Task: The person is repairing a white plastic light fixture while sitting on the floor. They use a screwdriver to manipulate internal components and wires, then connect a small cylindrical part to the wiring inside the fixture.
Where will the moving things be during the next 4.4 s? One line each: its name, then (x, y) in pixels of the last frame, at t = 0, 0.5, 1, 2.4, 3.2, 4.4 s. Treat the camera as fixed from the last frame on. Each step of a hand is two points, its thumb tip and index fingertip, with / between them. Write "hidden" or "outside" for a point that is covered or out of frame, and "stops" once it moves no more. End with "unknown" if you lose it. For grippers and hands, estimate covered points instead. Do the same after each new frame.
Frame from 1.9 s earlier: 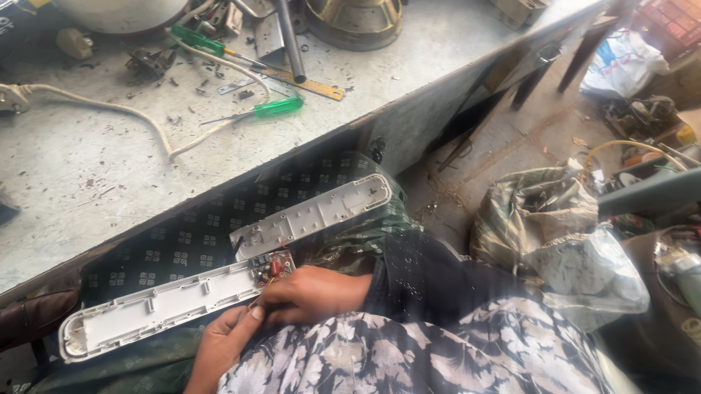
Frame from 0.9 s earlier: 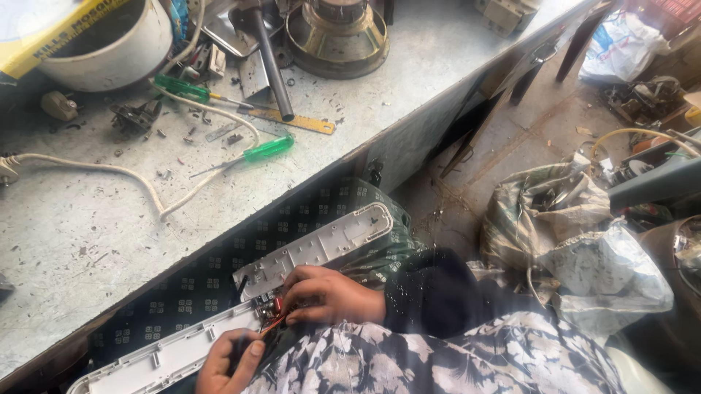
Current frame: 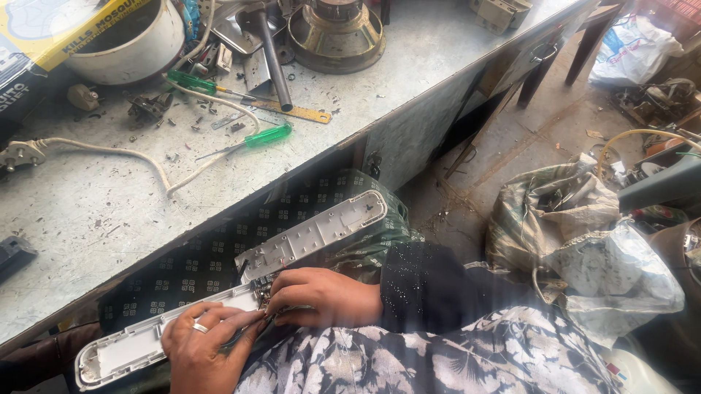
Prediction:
left hand: (260, 330)/(255, 315) (259, 327)/(256, 317) (262, 329)/(257, 317) (271, 341)/(270, 357) (274, 341)/(272, 356) (272, 324)/(265, 308)
right hand: (284, 328)/(272, 314) (286, 330)/(270, 316) (284, 328)/(270, 312) (285, 357)/(282, 343) (291, 350)/(288, 339) (283, 325)/(262, 313)

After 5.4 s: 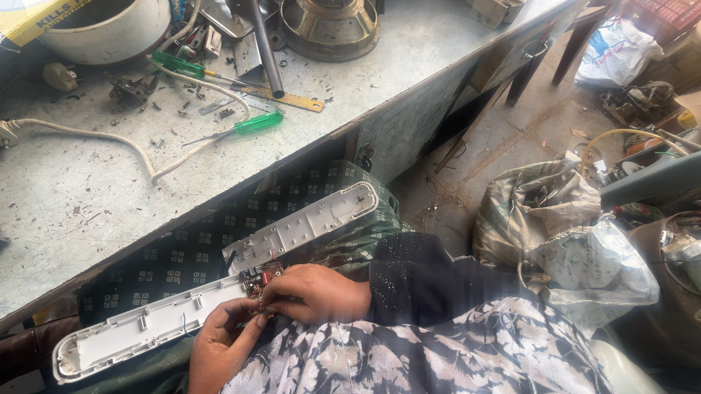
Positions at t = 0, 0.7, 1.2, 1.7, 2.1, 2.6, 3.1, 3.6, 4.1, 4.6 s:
left hand: (260, 321)/(257, 306) (270, 328)/(264, 315) (263, 325)/(255, 315) (259, 326)/(256, 313) (266, 349)/(263, 338) (278, 378)/(275, 371) (238, 363)/(235, 345) (259, 347)/(256, 334) (281, 383)/(276, 372) outside/(272, 385)
right hand: (276, 314)/(267, 303) (286, 317)/(276, 306) (286, 321)/(272, 310) (276, 325)/(268, 314) (282, 345)/(279, 331) (292, 375)/(296, 374) (287, 323)/(275, 301) (274, 350)/(264, 328) (289, 381)/(308, 367) (322, 379)/(322, 371)

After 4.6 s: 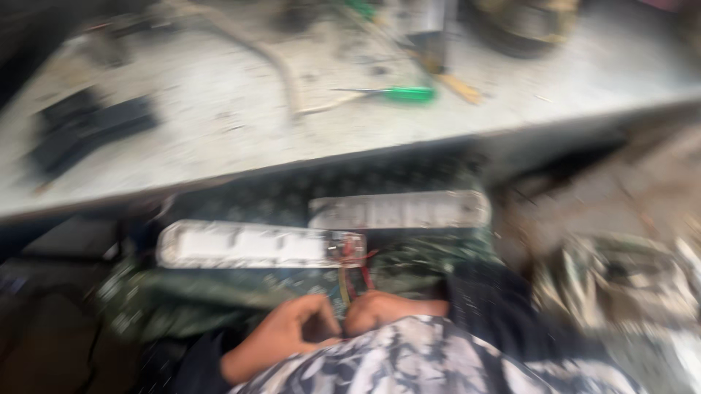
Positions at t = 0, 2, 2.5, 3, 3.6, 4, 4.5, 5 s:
white light fixture housing with circuit board and wires: (261, 246) (261, 246) (261, 246) (261, 246) (261, 246) (261, 246) (288, 218) (255, 235)
left hand: (327, 344)/(318, 331) outside outside outside (324, 305)/(341, 281) (356, 296)/(357, 284) (330, 250)/(340, 263) (329, 263)/(342, 261)
right hand: (363, 346)/(362, 339) (306, 215)/(288, 215) (325, 217)/(308, 217) (330, 260)/(310, 260) (347, 210)/(330, 205) (361, 247)/(337, 238) (382, 220)/(381, 213) (390, 241)/(388, 221)

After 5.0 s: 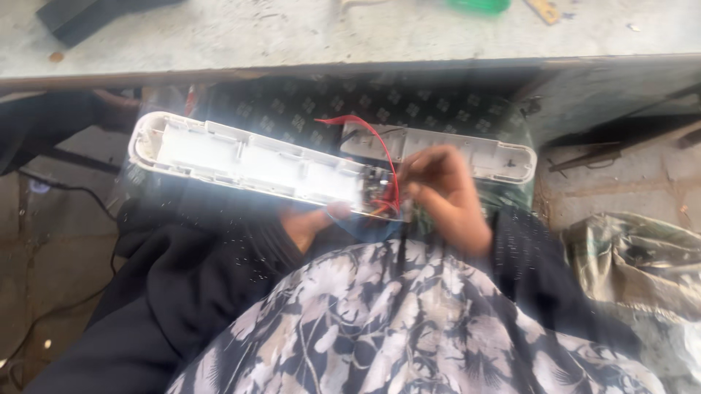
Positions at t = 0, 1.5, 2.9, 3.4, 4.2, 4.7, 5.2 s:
white light fixture housing with circuit board and wires: (266, 166) (237, 231) (343, 274) (260, 127) (290, 174) (278, 166) (287, 171)
left hand: (341, 208)/(354, 209) (352, 220)/(333, 162) (346, 240)/(372, 224) (339, 195)/(338, 168) (306, 177)/(323, 178) (315, 181)/(313, 166) (309, 173)/(316, 166)
right hand: (413, 193)/(415, 170) (398, 205)/(393, 176) (384, 201)/(364, 180) (384, 214)/(360, 176) (396, 208)/(380, 200) (382, 199)/(367, 199) (384, 201)/(364, 198)

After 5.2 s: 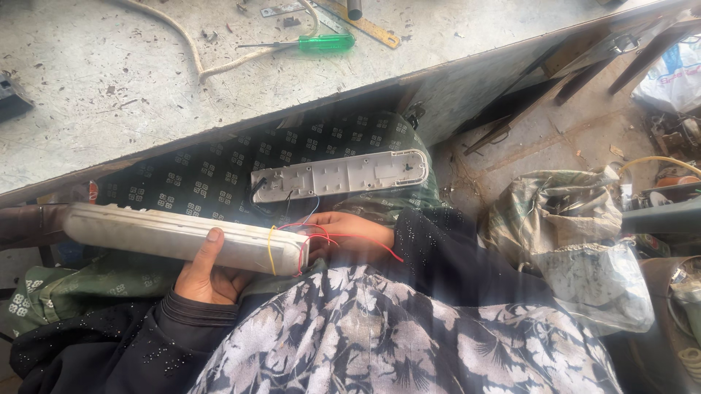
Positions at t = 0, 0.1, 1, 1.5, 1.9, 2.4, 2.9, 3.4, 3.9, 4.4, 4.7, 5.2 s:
white light fixture housing with circuit board and wires: (188, 238) (189, 235) (180, 236) (161, 232) (143, 315) (141, 319) (108, 285) (146, 307) (171, 237) (196, 233) stops
small cylindrical metal component: hidden hidden hidden hidden hidden hidden hidden hidden (326, 179) (312, 233) (293, 267) (290, 263)
left hand: (215, 232)/(230, 219) (216, 231)/(227, 217) (211, 254)/(219, 201) (220, 252)/(234, 229) (265, 283)/(256, 253) (251, 277)/(217, 230) (222, 278)/(183, 217) (255, 282)/(215, 227) (244, 250)/(254, 234) (252, 269)/(259, 251) (283, 282)/(286, 261) (272, 282)/(275, 266)
right hand: (307, 232)/(290, 234) (307, 237)/(291, 235) (316, 238)/(299, 223) (321, 234)/(313, 225) (318, 203)/(304, 205) (312, 207)/(293, 203) (312, 230)/(300, 201) (312, 225)/(305, 209) (336, 181)/(326, 173) (326, 238)/(317, 221) (311, 273)/(302, 263) (311, 255)/(303, 252)

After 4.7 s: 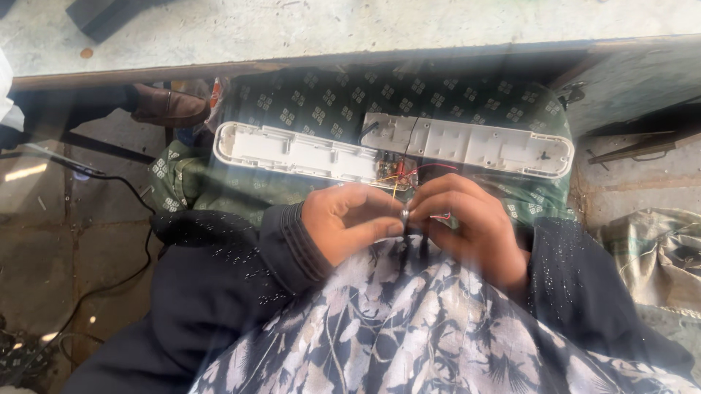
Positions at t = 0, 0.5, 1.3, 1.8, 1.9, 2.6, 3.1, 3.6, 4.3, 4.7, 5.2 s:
small cylindrical metal component: (405, 216) (402, 210) (398, 220) (397, 216) (398, 217) (404, 227) hidden hidden (375, 189) stops
left hand: (391, 227)/(397, 207) (381, 223)/(390, 209) (387, 231)/(390, 216) (383, 223)/(392, 209) (383, 223)/(392, 211) (393, 235)/(400, 221) (402, 217)/(403, 213) (371, 175)/(365, 173) (361, 187)/(372, 179) (363, 187)/(369, 183) (370, 201)/(377, 179)
right hand: (421, 228)/(420, 214) (424, 210)/(418, 205) (411, 229)/(411, 219) (421, 222)/(414, 208) (419, 227)/(413, 209) (425, 230)/(417, 215) (425, 222)/(418, 207) (384, 201)/(384, 172) (397, 192)/(384, 181) (394, 198)/(392, 186) (393, 198)/(394, 187)

